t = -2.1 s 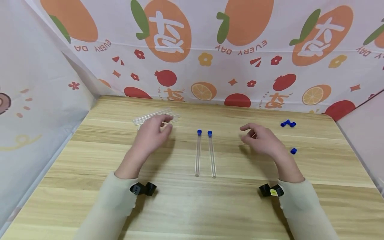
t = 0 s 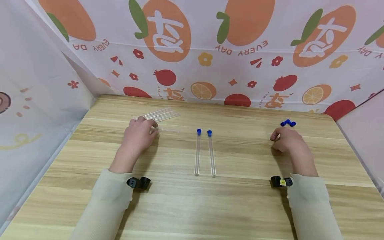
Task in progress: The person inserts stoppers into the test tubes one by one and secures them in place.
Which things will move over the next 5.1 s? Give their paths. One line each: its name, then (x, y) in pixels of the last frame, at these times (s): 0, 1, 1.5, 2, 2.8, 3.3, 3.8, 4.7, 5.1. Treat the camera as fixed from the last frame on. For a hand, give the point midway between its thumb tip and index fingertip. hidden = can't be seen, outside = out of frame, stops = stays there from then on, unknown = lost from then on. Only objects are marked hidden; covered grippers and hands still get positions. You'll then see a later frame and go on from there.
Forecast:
clear test tube: (161, 131) (163, 139) (169, 139) (179, 135) (187, 144) (194, 151) (198, 156) (202, 159) (203, 159)
blue stopper: hidden hidden hidden hidden (240, 133) (230, 135) (226, 139) (223, 141) (223, 139)
left hand: (146, 129) (153, 140) (159, 141) (171, 135) (182, 143) (189, 148) (193, 155) (198, 157) (199, 159)
right hand: (264, 144) (257, 145) (252, 142) (240, 135) (228, 131) (219, 134) (216, 137) stops

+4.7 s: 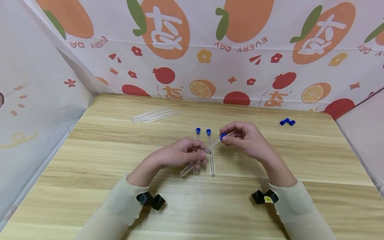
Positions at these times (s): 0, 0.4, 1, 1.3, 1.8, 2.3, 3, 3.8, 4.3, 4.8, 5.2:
clear test tube: (202, 157) (203, 156) (204, 156) (205, 155) (203, 157) (206, 155) (212, 153) (214, 153) (216, 151) (221, 154) (222, 155)
blue stopper: (223, 137) (223, 135) (224, 134) (225, 133) (224, 134) (222, 132) (225, 127) (223, 126) (220, 123) (218, 129) (218, 131)
left hand: (197, 155) (198, 156) (201, 155) (203, 154) (203, 156) (206, 152) (207, 150) (208, 150) (207, 145) (210, 151) (212, 151)
right hand: (212, 136) (213, 133) (216, 130) (216, 131) (216, 132) (214, 131) (216, 124) (212, 128) (213, 128) (210, 138) (210, 140)

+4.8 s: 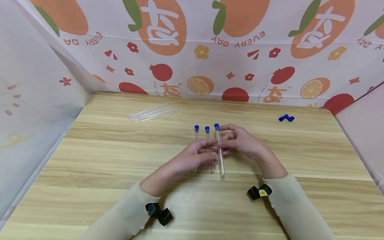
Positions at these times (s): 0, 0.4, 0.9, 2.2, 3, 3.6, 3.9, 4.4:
blue stopper: (217, 126) (217, 129) (216, 131) (210, 132) stops
clear test tube: (159, 116) (159, 116) (159, 116) (159, 116) (159, 116) (158, 116) (157, 120) (161, 126)
left hand: (209, 148) (210, 148) (211, 149) (191, 128) (146, 119) (146, 121) (146, 122) (146, 127)
right hand: (208, 136) (209, 137) (208, 138) (218, 131) (257, 116) (257, 121) (258, 121) (261, 120)

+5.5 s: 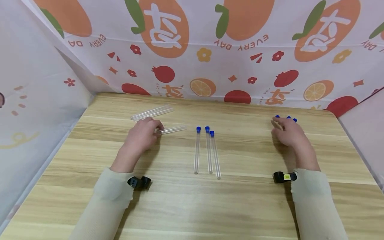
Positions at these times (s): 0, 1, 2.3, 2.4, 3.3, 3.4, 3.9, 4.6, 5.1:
clear test tube: (166, 131) (166, 133) (177, 126) (179, 126) (191, 132) (193, 134) (198, 141) (202, 147) (206, 148)
blue stopper: (278, 117) hidden (250, 120) (251, 120) (246, 119) (245, 120) (241, 124) (235, 127) (234, 126)
left hand: (149, 132) (147, 133) (170, 126) (172, 126) (183, 134) (184, 135) (190, 142) (195, 150) (198, 151)
right hand: (264, 123) (265, 135) (240, 119) (241, 118) (236, 118) (235, 118) (231, 122) (226, 126) (224, 126)

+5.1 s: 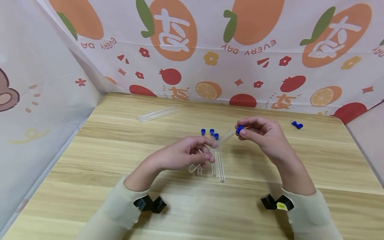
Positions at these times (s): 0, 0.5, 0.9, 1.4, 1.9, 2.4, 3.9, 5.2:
clear test tube: (212, 151) (213, 152) (213, 153) (214, 153) (215, 152) (214, 153) (216, 155) (220, 152)
left hand: (204, 153) (204, 154) (205, 155) (208, 154) (210, 153) (211, 153) (213, 153) (217, 150)

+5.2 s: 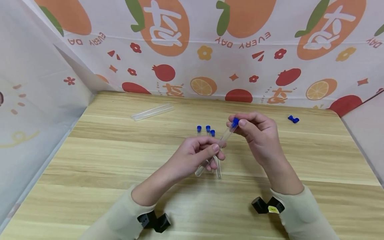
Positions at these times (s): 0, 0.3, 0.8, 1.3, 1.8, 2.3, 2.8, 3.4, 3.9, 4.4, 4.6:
clear test tube: (216, 149) (216, 152) (222, 153) (220, 156) (213, 142) (219, 148) (222, 150) (224, 152) (224, 154) stops
blue stopper: (235, 122) (235, 125) (235, 124) (231, 124) (215, 111) (220, 116) (222, 123) (222, 126) (221, 130) (219, 134) (219, 134)
left hand: (213, 147) (214, 150) (216, 153) (214, 155) (204, 141) (206, 144) (211, 150) (214, 154) (215, 156) stops
right hand: (229, 119) (228, 123) (227, 121) (222, 122) (210, 133) (209, 136) (212, 137) (213, 140) (213, 142) stops

